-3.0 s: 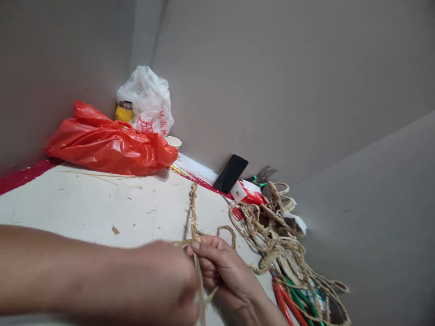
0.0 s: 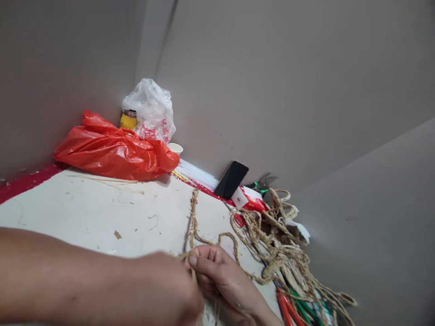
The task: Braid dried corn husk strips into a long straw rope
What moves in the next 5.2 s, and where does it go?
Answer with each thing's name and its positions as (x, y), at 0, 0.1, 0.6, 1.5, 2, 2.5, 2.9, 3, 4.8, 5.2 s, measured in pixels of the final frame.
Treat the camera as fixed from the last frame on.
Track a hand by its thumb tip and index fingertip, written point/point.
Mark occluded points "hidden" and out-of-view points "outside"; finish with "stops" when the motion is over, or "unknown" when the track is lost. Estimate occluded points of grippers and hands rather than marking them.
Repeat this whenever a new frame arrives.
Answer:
braided corn husk rope: (192, 230) (194, 213) (191, 230) (192, 230) (194, 230) (192, 232) (191, 232) (192, 232) (188, 232) (188, 228)
left hand: (184, 280)/(185, 301) (187, 256)/(191, 265) (187, 256)/(183, 273) (188, 266)/(183, 273) (196, 265)/(188, 274) (183, 272)/(174, 284) (177, 318)/outside (184, 304)/(182, 312) (183, 267)/(175, 271) (181, 262)/(175, 266)
right hand: (188, 256)/(190, 271) (189, 256)/(191, 271) (182, 262)/(186, 280) unknown

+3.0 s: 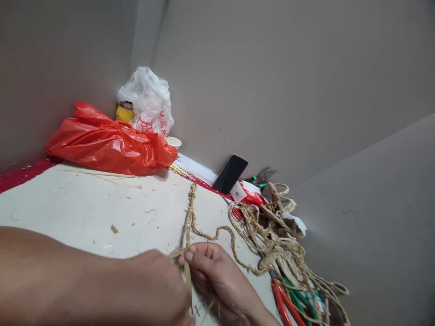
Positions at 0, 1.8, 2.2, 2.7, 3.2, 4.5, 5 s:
braided corn husk rope: (188, 226) (185, 226) (185, 222) (182, 232) (180, 240) (197, 235) (196, 242)
long dried corn husk strip: (107, 174) (107, 174) (107, 174) (107, 174) (105, 180) (223, 275) (225, 274)
left hand: (180, 297)/(178, 305) (180, 261)/(171, 265) (177, 256)/(172, 260) unknown
right hand: (184, 251)/(187, 268) (201, 231)/(199, 246) (201, 202)/(200, 210) (137, 189)/(133, 182) (133, 185)/(130, 184) (230, 244)/(224, 243) (232, 244)/(225, 235)

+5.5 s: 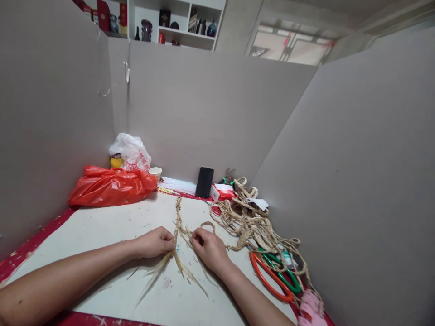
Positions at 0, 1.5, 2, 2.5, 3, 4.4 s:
long dried corn husk strip: (196, 253) (195, 245) (201, 243) (197, 249) (193, 256) (194, 250)
right hand: (194, 239)/(193, 241) (194, 234)/(194, 243) (199, 228)/(198, 232) (194, 230)/(195, 236) (233, 227)/(238, 236) (206, 211)/(208, 215)

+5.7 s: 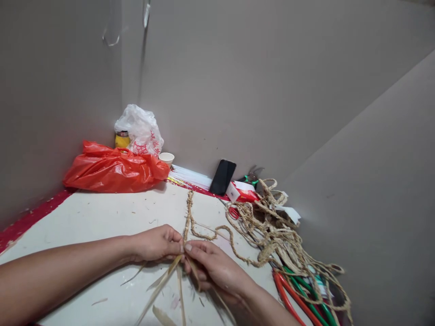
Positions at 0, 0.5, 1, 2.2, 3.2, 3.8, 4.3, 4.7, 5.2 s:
thin dried corn husk strip: (181, 294) (181, 294) (181, 294) hidden hidden (156, 224) (162, 236) stops
left hand: (194, 250)/(182, 260) (191, 252)/(179, 260) (188, 255)/(180, 264) outside/(182, 316) outside (149, 211)/(161, 212) (159, 226)/(161, 225) (172, 218)/(161, 223) (154, 223)/(168, 218)
right hand: (184, 243)/(183, 260) (183, 263)/(185, 269) (182, 244)/(193, 263) (184, 247)/(196, 264) stops

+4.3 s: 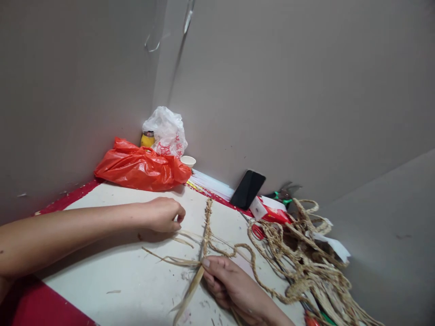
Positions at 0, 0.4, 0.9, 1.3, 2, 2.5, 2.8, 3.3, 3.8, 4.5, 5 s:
thin dried corn husk strip: (177, 238) (177, 237) (176, 238) (182, 239) (171, 234) (174, 269) (152, 281) (145, 271) (146, 273) (155, 285) (157, 286)
left hand: (176, 228)/(178, 227) (191, 222)/(180, 226) (171, 224)/(186, 222) (173, 233)/(174, 237) (188, 239)/(185, 244) (207, 260)/(194, 257) (202, 269)/(193, 260) (201, 265)/(195, 259) (205, 262)/(197, 256) (206, 256)/(198, 256) (208, 245)/(196, 255)

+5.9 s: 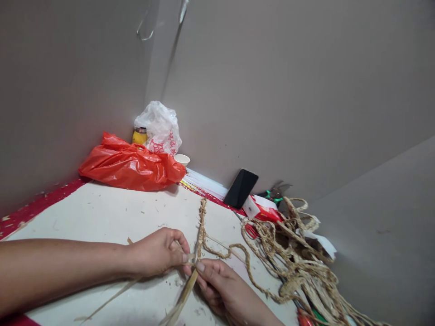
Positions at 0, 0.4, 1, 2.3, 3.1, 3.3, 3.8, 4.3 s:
thin dried corn husk strip: (128, 287) (126, 296) (124, 280) hidden (131, 291) (131, 290) (132, 289) (144, 309)
left hand: (194, 258)/(190, 253) (190, 267)/(187, 267) (193, 246)/(192, 264) (199, 262)/(192, 256) (190, 266)/(190, 266) stops
right hand: (196, 261)/(198, 285) (196, 261)/(202, 287) (195, 261)/(203, 290) (195, 260)/(202, 286) (194, 262)/(197, 288) (193, 263)/(198, 290) (191, 266)/(198, 290) (188, 258)/(188, 286)

